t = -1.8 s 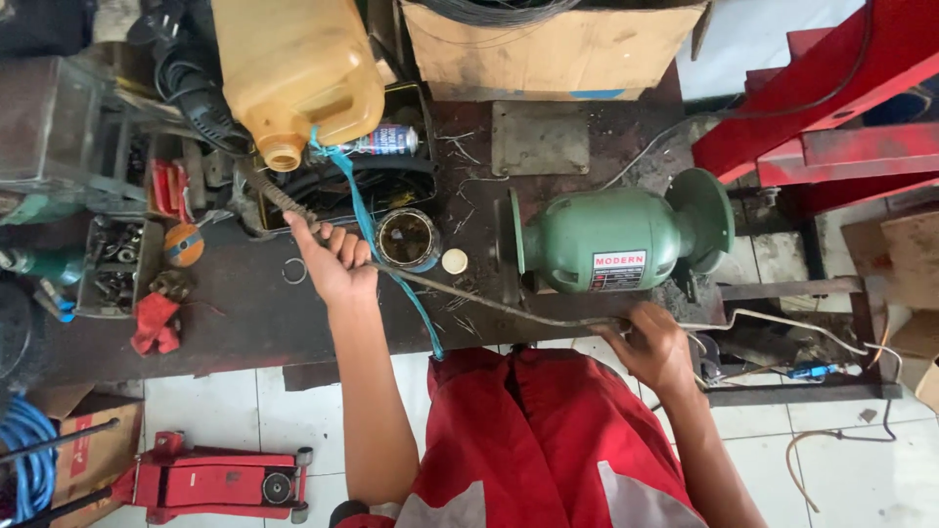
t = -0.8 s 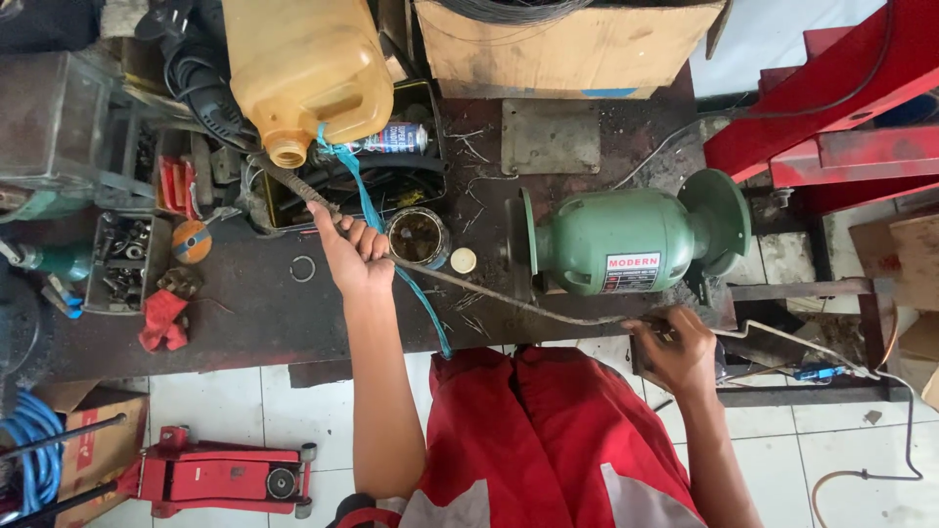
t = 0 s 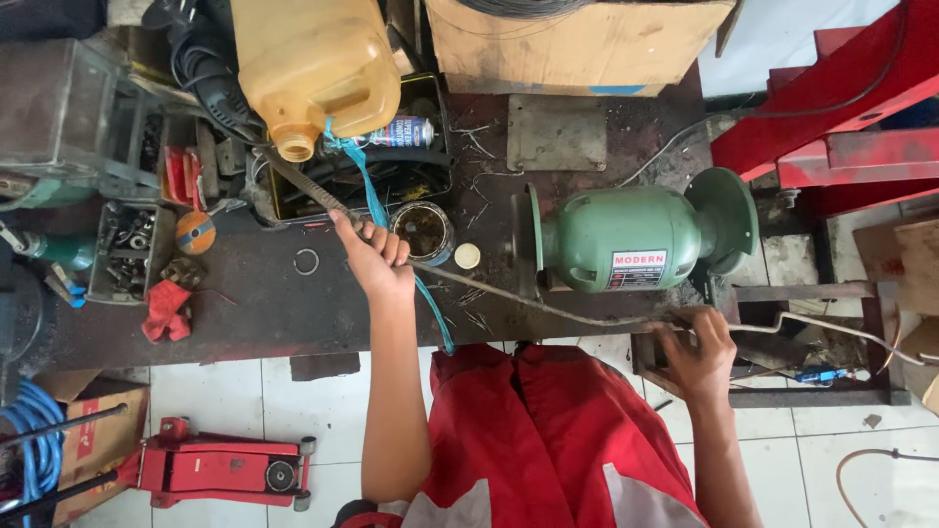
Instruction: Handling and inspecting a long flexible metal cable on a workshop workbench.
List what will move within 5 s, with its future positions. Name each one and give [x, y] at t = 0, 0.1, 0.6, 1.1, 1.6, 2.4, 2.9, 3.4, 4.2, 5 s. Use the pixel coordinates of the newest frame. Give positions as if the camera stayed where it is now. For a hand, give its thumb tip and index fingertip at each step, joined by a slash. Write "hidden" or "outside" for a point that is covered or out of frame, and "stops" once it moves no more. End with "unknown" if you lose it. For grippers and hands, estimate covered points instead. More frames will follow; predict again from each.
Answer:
long bent metal line with flexible hose end: [587, 321] [585, 320] [585, 324] [591, 326] [583, 320] [567, 345] [576, 313] [577, 310] [569, 311] [568, 308]
left hand: [330, 216]/[366, 240] [333, 218]/[369, 242] [340, 212]/[375, 236] [355, 202]/[383, 225] [357, 222]/[394, 252] [286, 326]/[323, 291] [331, 282]/[361, 282] [341, 272]/[367, 267] [326, 268]/[354, 268] [336, 265]/[362, 261]
right hand: [659, 325]/[679, 318] [661, 326]/[679, 318] [665, 330]/[677, 332] [665, 341]/[674, 341] [690, 344]/[690, 334] [650, 350]/[644, 357] [645, 329]/[653, 334] [642, 328]/[654, 338] [623, 330]/[627, 333] [627, 332]/[635, 348]

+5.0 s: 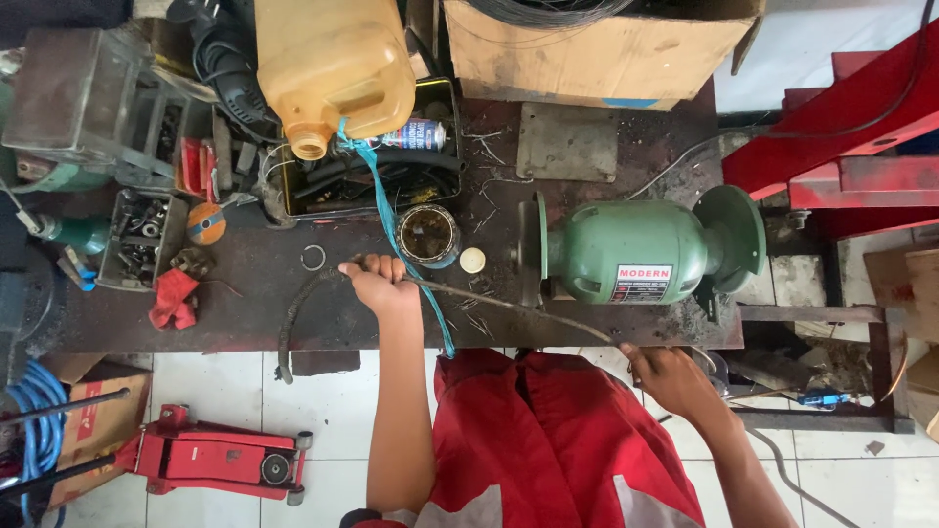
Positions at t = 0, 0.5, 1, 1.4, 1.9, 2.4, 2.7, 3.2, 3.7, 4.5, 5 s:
long bent metal line with flexible hose end: [569, 321] [568, 320] [571, 321] [575, 324] [575, 328] [572, 328] [572, 330] [569, 328] [570, 330] [550, 328] [538, 326]
left hand: [340, 267]/[366, 264] [340, 271]/[364, 260] [341, 280]/[380, 271] [345, 280]/[385, 273] [336, 281]/[371, 254] [334, 282]/[373, 264] [327, 281]/[366, 263] [312, 286]/[350, 274] [305, 293]/[342, 280] [276, 306]/[312, 289] [245, 319]/[281, 298]
right hand: [627, 349]/[635, 366] [629, 351]/[639, 379] [628, 351]/[644, 392] [631, 352]/[651, 402] [630, 360]/[636, 393] [627, 359]/[634, 393] [621, 358]/[637, 403] [633, 383]/[636, 383] [676, 404]/[655, 371] [666, 392]/[642, 365] [648, 371]/[628, 353]

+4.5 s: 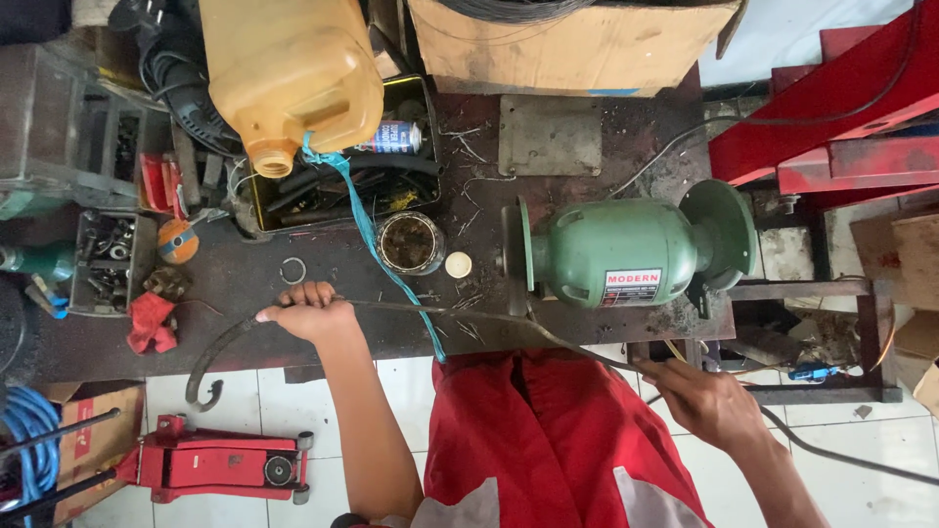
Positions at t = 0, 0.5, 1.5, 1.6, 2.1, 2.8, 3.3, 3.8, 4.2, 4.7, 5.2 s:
long bent metal line with flexible hose end: [540, 329] [527, 328] [573, 334] [576, 334] [590, 339] [609, 349] [614, 353] [600, 349] [585, 347] [579, 347] [567, 348]
left hand: [255, 323]/[291, 303] [224, 339]/[260, 315] [298, 290]/[341, 280] [304, 290]/[348, 277] [331, 290]/[375, 284] [350, 290]/[394, 287] [364, 287]/[405, 286] [323, 280]/[369, 283] [296, 273]/[340, 278] [295, 244]/[327, 266] [299, 250]/[329, 278]
right hand: [659, 386]/[635, 360] [641, 368]/[620, 350] [704, 401]/[707, 396] [706, 405]/[708, 394] [729, 408]/[743, 398] [747, 423]/[767, 424] [758, 430]/[777, 435] [727, 404]/[743, 402] [710, 376]/[739, 381] [713, 363]/[725, 356] [711, 370]/[725, 348]

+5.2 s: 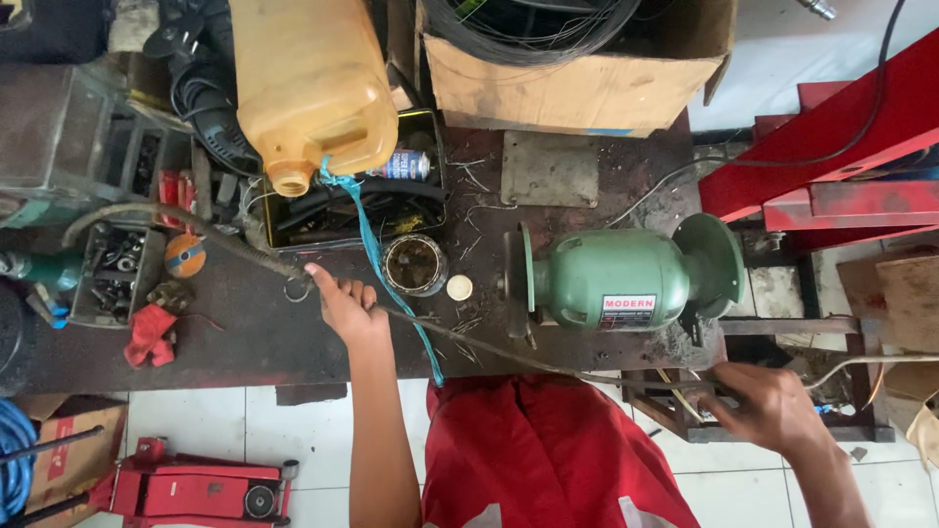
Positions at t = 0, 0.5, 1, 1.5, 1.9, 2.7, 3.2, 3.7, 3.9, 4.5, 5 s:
long bent metal line with flexible hose end: [565, 371] [567, 361] [568, 349] [580, 353] [591, 359] [596, 368] [596, 377] [596, 373] stops
left hand: [308, 268]/[335, 296] [316, 260]/[336, 283] [312, 267]/[341, 277] [331, 265]/[359, 278] [341, 253]/[367, 266] [357, 263]/[378, 266] [366, 270]/[380, 274] [369, 282]/[386, 284] [371, 283]/[389, 284] [362, 288]/[381, 287] [354, 291]/[372, 286]
right hand: [703, 397]/[716, 376] [705, 370]/[714, 364] [699, 363]/[702, 358] [707, 376]/[708, 375] [715, 388]/[718, 385] [704, 422]/[722, 467] [686, 437]/[705, 487] [695, 435]/[714, 491] [693, 437]/[714, 494] [689, 433]/[713, 491] [697, 426]/[717, 483]

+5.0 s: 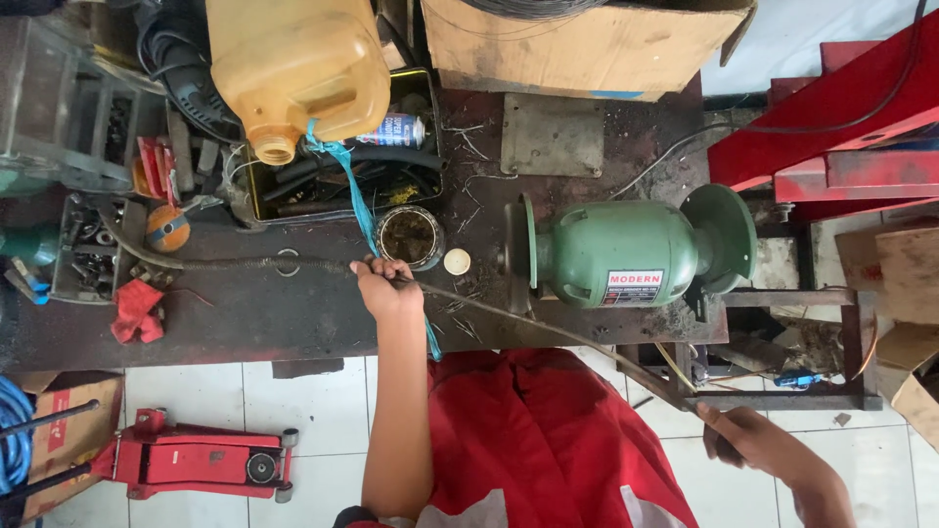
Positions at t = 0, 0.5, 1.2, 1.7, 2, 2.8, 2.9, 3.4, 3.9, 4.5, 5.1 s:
long bent metal line with flexible hose end: [599, 348] [596, 345] [582, 344] [580, 343] [575, 340] [564, 336] [564, 336] [562, 337] [582, 346] [594, 356] [605, 386]
left hand: [351, 267]/[370, 263] [344, 242]/[362, 238] [335, 253]/[352, 252] [334, 254]/[353, 253] [329, 250]/[347, 251] [316, 243]/[334, 243] [313, 243]/[331, 242] [315, 245]/[330, 243] [344, 248]/[363, 249] [362, 250]/[380, 252] [335, 262]/[357, 266]
right hand: [702, 404]/[719, 459] [708, 386]/[715, 426] [710, 372]/[707, 367] [698, 367]/[692, 363] [693, 369]/[684, 363] [677, 375]/[664, 365] [671, 375]/[662, 372] [658, 374]/[658, 391] [700, 386]/[692, 394] [700, 393]/[714, 436] [730, 409]/[732, 406]

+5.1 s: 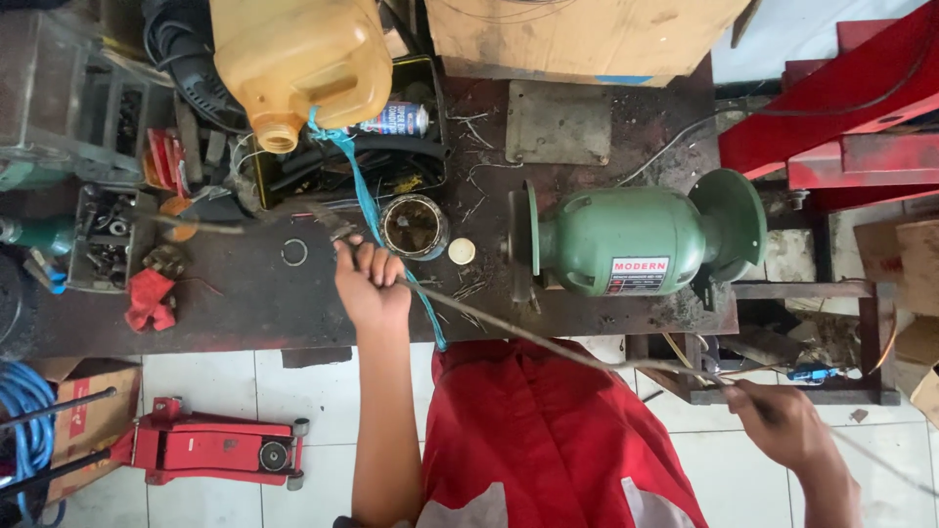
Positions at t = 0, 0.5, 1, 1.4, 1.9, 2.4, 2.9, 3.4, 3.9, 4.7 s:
long bent metal line with flexible hose end: [602, 365] [572, 421] [572, 405] [576, 403] [576, 399] [578, 402] [616, 395] [629, 393] [624, 374] [617, 352]
left hand: [333, 243]/[354, 246] [364, 353]/[393, 348] [473, 380]/[484, 370] [457, 368]/[478, 367] [397, 343]/[416, 340] [335, 336]/[355, 321] [329, 304]/[341, 294] [326, 253]/[368, 254] [366, 202]/[394, 206] [386, 206]/[414, 218]
right hand: [731, 390]/[734, 388] [735, 420]/[755, 412] [739, 407]/[757, 410] [747, 403]/[763, 408] [749, 399]/[763, 401] [737, 396]/[764, 406] [783, 397]/[791, 397] [758, 408]/[767, 414] [788, 411]/[796, 421] [822, 403]/[833, 414]

